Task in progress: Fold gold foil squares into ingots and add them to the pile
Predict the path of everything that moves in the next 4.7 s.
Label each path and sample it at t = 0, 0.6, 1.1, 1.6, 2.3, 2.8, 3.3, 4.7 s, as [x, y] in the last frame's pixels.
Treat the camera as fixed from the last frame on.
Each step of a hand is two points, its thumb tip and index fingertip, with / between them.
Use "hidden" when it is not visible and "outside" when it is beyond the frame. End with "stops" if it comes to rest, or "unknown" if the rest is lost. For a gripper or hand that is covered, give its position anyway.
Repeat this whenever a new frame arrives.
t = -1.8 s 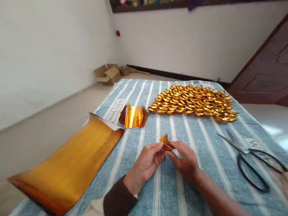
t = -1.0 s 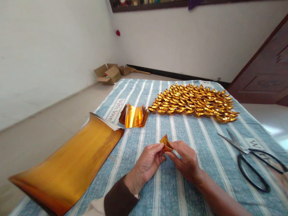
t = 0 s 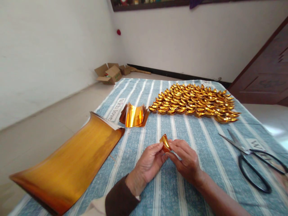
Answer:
right hand: [170, 151]/[166, 146] [170, 151]/[166, 146] [169, 152]/[165, 146] [171, 152]/[166, 148] [171, 153]/[167, 148] [172, 154]/[166, 152] [172, 153]/[166, 153] [175, 152]/[168, 151]

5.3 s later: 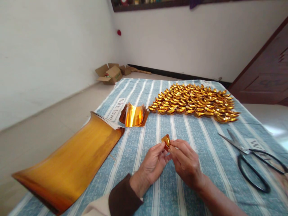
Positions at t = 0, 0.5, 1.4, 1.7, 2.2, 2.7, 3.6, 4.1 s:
left hand: [167, 142]/[169, 142] [166, 143]/[170, 142] [166, 150]/[166, 144] [168, 151]/[169, 143] [168, 148]/[170, 144] [170, 149]/[172, 147] stops
right hand: [175, 151]/[166, 150] [173, 150]/[166, 149] [179, 147]/[173, 145] [173, 155]/[172, 145] [176, 152]/[170, 149] [176, 152]/[170, 148] [176, 153]/[168, 152] [176, 153]/[168, 153]

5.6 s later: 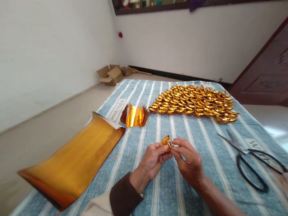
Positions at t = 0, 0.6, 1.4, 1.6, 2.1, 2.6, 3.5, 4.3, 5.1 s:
folded gold foil ingot: [166, 143] [167, 142] [167, 142] [167, 141] [173, 138] [177, 138] [179, 137] [179, 131] [180, 117]
left hand: [171, 147]/[170, 146] [171, 147]/[170, 145] [170, 147]/[171, 145] [166, 142]/[170, 142] [165, 143]/[166, 142] [168, 145]/[167, 141] [175, 138]/[177, 135] [169, 132]/[172, 129] [170, 132]/[170, 129]
right hand: [174, 149]/[169, 150] [174, 149]/[170, 150] [174, 148]/[171, 149] [174, 148]/[171, 149] [181, 142]/[176, 144] [183, 141]/[179, 144] [187, 140]/[183, 133] [185, 133]/[183, 135] [185, 119]/[183, 124]

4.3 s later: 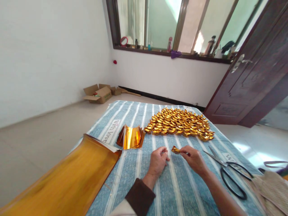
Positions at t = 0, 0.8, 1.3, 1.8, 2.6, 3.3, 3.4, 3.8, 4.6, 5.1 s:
folded gold foil ingot: [176, 150] [175, 137] [193, 135] [193, 135] [192, 134] [193, 133] [193, 133] [193, 133] hidden hidden
left hand: [167, 152]/[169, 149] [168, 151]/[168, 148] [168, 151]/[168, 149] [168, 152]/[168, 149] [168, 152]/[168, 150] [167, 152]/[167, 150] [167, 152]/[167, 150] [168, 152]/[167, 149] [167, 157]/[170, 157] [142, 148]/[144, 139]
right hand: [181, 152]/[179, 154] [179, 139]/[178, 143] [198, 138]/[195, 141] unknown

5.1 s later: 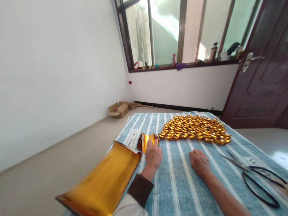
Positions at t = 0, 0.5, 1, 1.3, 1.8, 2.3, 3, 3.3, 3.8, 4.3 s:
gold foil square with white back: [149, 142] [151, 140] [150, 140] [150, 139] [159, 131] [175, 151] [182, 159] [183, 165] stops
left hand: [158, 149]/[159, 142] [159, 149]/[160, 147] [154, 144]/[155, 138] [155, 140]/[155, 141] [156, 134]/[156, 133] [169, 152]/[167, 150] [169, 163]/[169, 163] [169, 171]/[169, 164] [186, 183]/[186, 171] [186, 181]/[185, 174]
right hand: [192, 155]/[191, 158] [191, 154]/[191, 157] [191, 153]/[191, 156] [191, 153]/[191, 156] [191, 152]/[189, 154] [189, 151]/[184, 146] [190, 158]/[190, 148] [192, 163]/[190, 159] [193, 163]/[190, 156] [199, 183]/[188, 167]

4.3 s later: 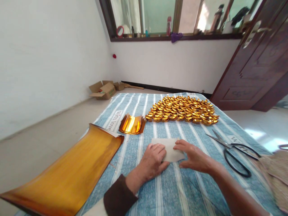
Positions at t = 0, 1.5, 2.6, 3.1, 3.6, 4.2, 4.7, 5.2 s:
left hand: [169, 164]/[169, 157] [182, 182]/[181, 159] [180, 181]/[176, 153] [178, 179]/[176, 154] [177, 179]/[176, 153] [177, 179]/[174, 154] stops
right hand: [182, 164]/[172, 150] [177, 149]/[175, 150] [174, 150]/[173, 156] [175, 150]/[175, 158] [175, 151]/[175, 158] [175, 151]/[173, 157] [175, 150]/[172, 150] [177, 150]/[172, 149]

